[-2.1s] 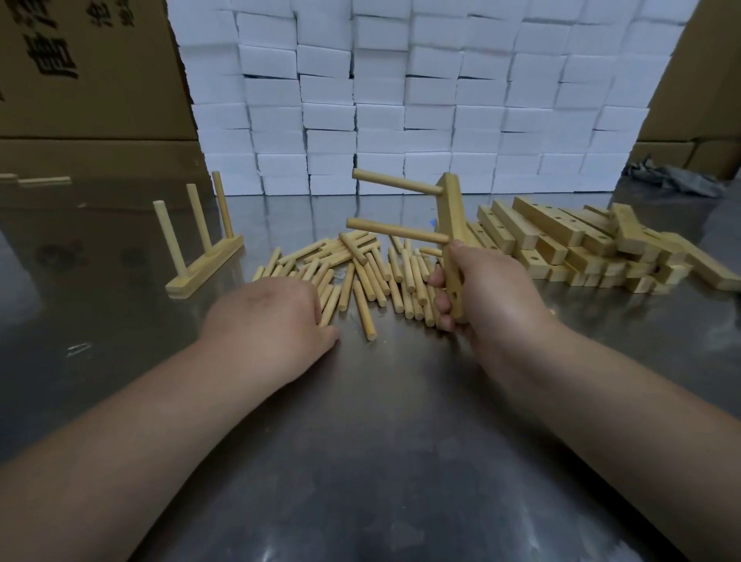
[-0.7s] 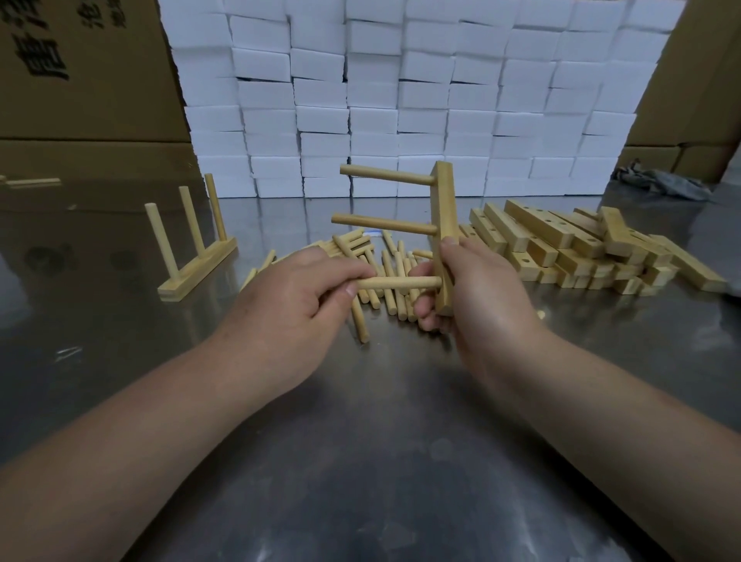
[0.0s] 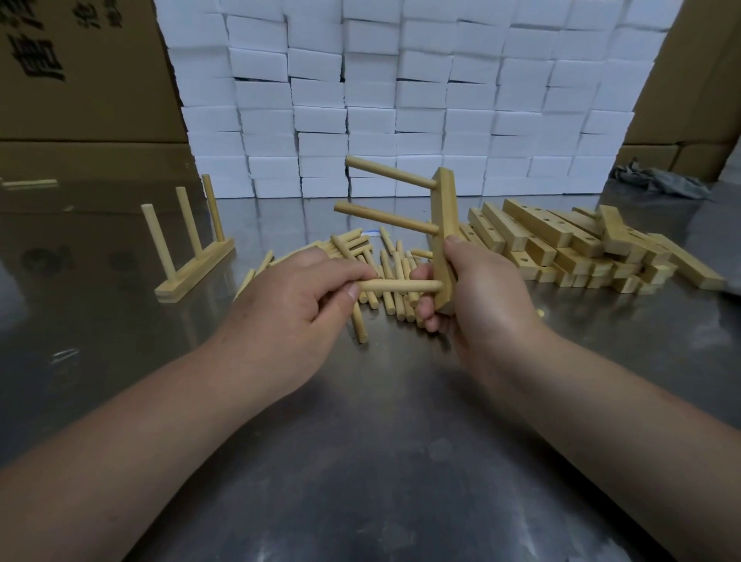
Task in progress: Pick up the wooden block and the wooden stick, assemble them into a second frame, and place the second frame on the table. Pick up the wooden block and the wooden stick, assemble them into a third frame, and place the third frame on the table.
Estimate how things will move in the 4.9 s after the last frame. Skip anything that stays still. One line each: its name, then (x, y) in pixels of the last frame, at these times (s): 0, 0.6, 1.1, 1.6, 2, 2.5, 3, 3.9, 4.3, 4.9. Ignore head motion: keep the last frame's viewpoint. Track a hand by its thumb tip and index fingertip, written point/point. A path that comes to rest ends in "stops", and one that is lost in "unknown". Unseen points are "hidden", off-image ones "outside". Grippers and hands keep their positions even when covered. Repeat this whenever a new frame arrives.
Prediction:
wooden frame with three pegs: (195, 269) (195, 269) (195, 269) (195, 269) (195, 269) (205, 263) (277, 223) (297, 202) stops
wooden block with pegs: (443, 235) (433, 232) (438, 225) (430, 223) (461, 222) (455, 226) (434, 229) (452, 230) (454, 219) hidden
wooden stick: (391, 285) (383, 295) (387, 299) (387, 305) (395, 275) (393, 284) (375, 290) (365, 231) (359, 211) hidden
left hand: (359, 283)/(383, 267) (377, 298)/(400, 290) (387, 300)/(403, 308) (378, 289)/(395, 328) (241, 240)/(235, 267) (183, 284)/(158, 291) (238, 231)/(235, 239) (361, 234)/(370, 252) (424, 257)/(416, 266) unknown
right hand: (441, 234)/(420, 256) (430, 236)/(408, 257) (435, 233)/(416, 255) (429, 236)/(414, 257) (457, 230)/(439, 249) (448, 241)/(433, 254) (431, 239)/(411, 251) (426, 236)/(419, 232) (432, 226)/(419, 222) unknown

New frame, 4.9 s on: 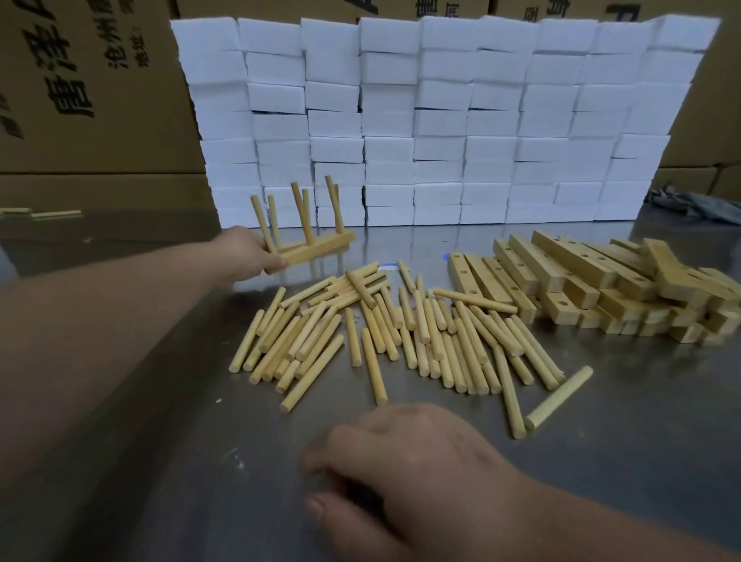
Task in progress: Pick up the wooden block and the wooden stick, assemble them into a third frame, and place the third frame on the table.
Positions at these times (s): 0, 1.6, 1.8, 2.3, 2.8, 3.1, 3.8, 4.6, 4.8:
wooden block with holes: (537, 261) (537, 261) (537, 261) (537, 261) (536, 255) (537, 260) (542, 258) (364, 357) (395, 347)
wooden stick: hidden hidden hidden (271, 308) (307, 293) (313, 299) (329, 298) (318, 242) (328, 260)

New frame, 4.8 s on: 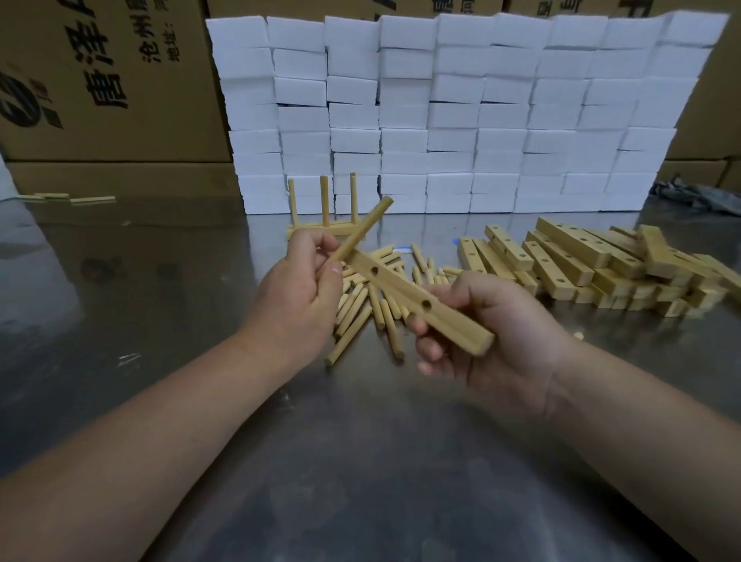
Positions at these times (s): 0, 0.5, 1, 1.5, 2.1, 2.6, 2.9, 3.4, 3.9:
wooden block with holes: (415, 299) (442, 286) (447, 261) (446, 295) (438, 308) (439, 307) (436, 309) (435, 314) (436, 318)
wooden stick: (358, 233) (369, 267) (362, 253) (364, 255) (362, 257) (362, 260) (359, 263) stops
left hand: (339, 259)/(348, 257) (343, 261)/(361, 263) (338, 252)/(353, 248) (341, 253)/(352, 247) (344, 255)/(354, 244) (353, 264)/(367, 258) (354, 264)/(366, 255) (355, 260)/(376, 260) (353, 257)/(368, 275)
right hand: (439, 309)/(392, 298) (431, 271)/(419, 268) (425, 271)/(429, 286) (411, 306)/(425, 295) (417, 283)/(396, 280) (420, 283)/(413, 249) (411, 288)/(396, 271) (406, 291)/(409, 276) (406, 294)/(403, 266)

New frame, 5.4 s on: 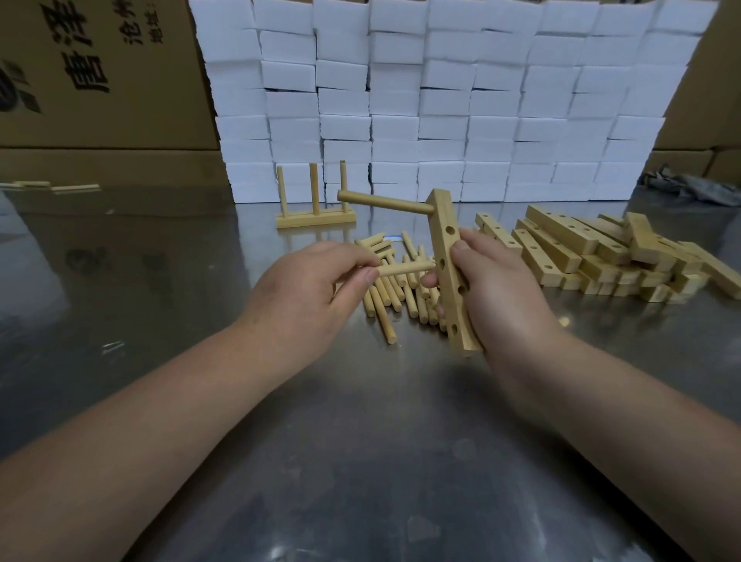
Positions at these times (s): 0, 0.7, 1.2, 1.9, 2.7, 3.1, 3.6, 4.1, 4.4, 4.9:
wooden block with holes: (452, 269) (448, 269) (447, 269) (447, 267) (475, 257) (468, 260) (474, 258) (496, 251) (488, 249) (489, 247)
wooden stick: (386, 203) (379, 205) (375, 203) (370, 214) (427, 188) (416, 192) (425, 190) (457, 179) (444, 178) (445, 173)
wooden stick: (396, 269) (397, 270) (398, 271) (399, 276) (418, 236) (409, 243) (417, 238) (443, 222) (432, 223) (433, 219)
wooden stick: hidden hidden hidden hidden hidden hidden hidden (414, 275) (430, 295) (433, 298)
left hand: (372, 264)/(383, 257) (380, 275)/(394, 257) (379, 269)/(396, 253) (385, 261)/(407, 284) (355, 301)/(340, 309) (344, 303)/(327, 308) (329, 299)/(319, 311) (375, 275)/(402, 271) (391, 288)/(416, 275) (405, 293)/(427, 282)
right hand: (454, 238)/(438, 222) (449, 238)/(429, 224) (447, 237)/(424, 229) (443, 240)/(427, 226) (485, 225)/(472, 216) (476, 228)/(470, 217) (484, 228)/(477, 218) (515, 225)/(512, 210) (505, 224)/(497, 209) (506, 223)/(487, 214)

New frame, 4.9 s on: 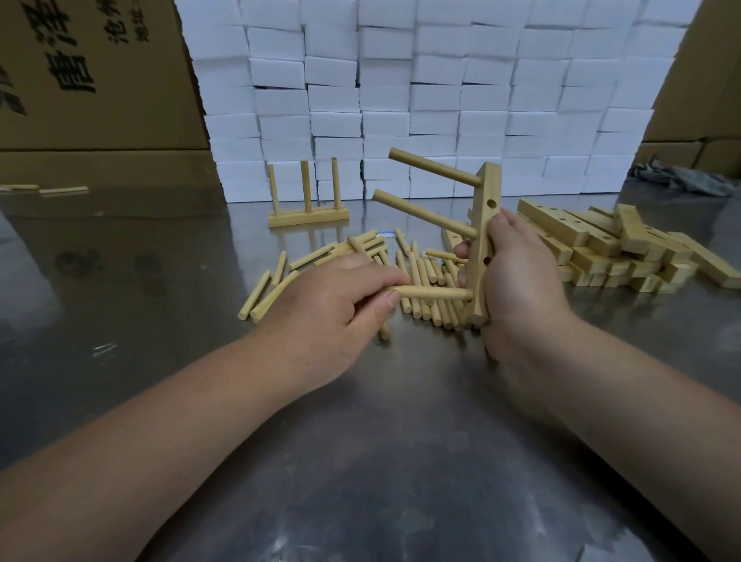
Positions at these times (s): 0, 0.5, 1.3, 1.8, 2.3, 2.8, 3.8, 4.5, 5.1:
wooden block with holes: (480, 241) (473, 237) (469, 237) (473, 227) (477, 232) (472, 237) (472, 238) (456, 241) (452, 242)
wooden stick: (435, 168) (419, 161) (405, 169) (402, 148) (424, 148) (416, 164) (424, 157) (388, 169) (380, 174)
wooden stick: (424, 214) (411, 217) (402, 231) (399, 221) (413, 210) (407, 224) (410, 213) (385, 235) (381, 244)
wooden stick: (425, 292) (422, 298) (421, 305) (416, 309) (405, 295) (405, 296) (418, 311) (402, 322) (419, 321)
left hand: (397, 288)/(418, 276) (407, 293)/(425, 277) (412, 302)/(432, 308) (413, 288)/(427, 321) (388, 298)/(400, 293) (403, 291)/(418, 294) (417, 304)/(439, 304) (424, 329)/(424, 336) (420, 319)/(433, 324)
right hand: (496, 216)/(478, 208) (483, 209)/(466, 194) (478, 210)/(460, 188) (481, 199)/(472, 177) (488, 210)/(455, 229) (484, 213)/(456, 227) (484, 215)/(460, 228) (462, 213)/(440, 231) (460, 218)/(439, 253)

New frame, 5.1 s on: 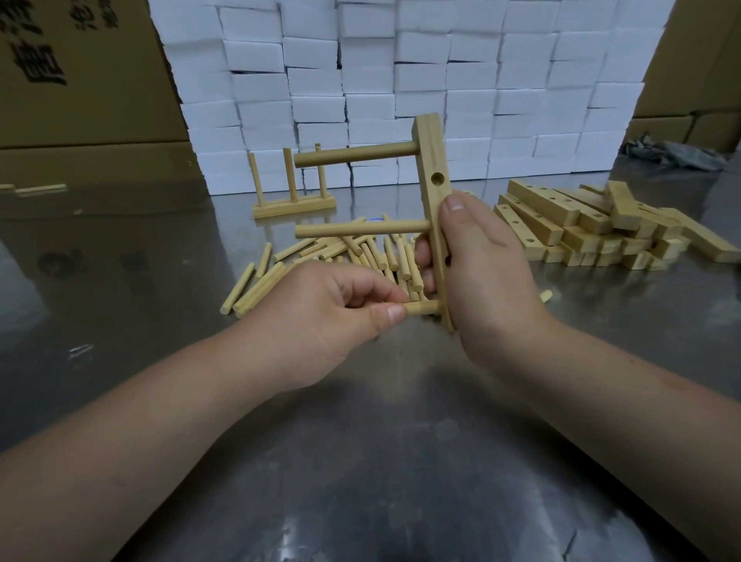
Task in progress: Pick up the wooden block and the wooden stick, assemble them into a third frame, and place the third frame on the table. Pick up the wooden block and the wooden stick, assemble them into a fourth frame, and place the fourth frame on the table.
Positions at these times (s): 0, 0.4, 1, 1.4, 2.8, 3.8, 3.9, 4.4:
wooden block with holes: (435, 224) (436, 222) (441, 218) (412, 233) (302, 213) (308, 207) (310, 205) (301, 204)
wooden stick: (355, 154) (353, 153) (441, 118) (454, 141) (329, 180) (329, 176) stops
wooden stick: (361, 228) (359, 230) (394, 157) (389, 166) (295, 181) (295, 178) stops
wooden stick: (404, 308) (405, 311) (339, 215) (318, 200) (257, 182) stops
left hand: (406, 306)/(418, 311) (407, 311)/(417, 328) (392, 274)/(396, 280) (350, 257)/(352, 257) (273, 220)/(272, 227) (323, 202)/(307, 240) (324, 202)/(305, 240) (312, 199)/(294, 232)
right hand: (443, 198)/(422, 236) (443, 197)/(423, 232) (434, 195)/(421, 208) (412, 224)/(407, 257) (348, 292)/(356, 320) (341, 297)/(353, 325) stops

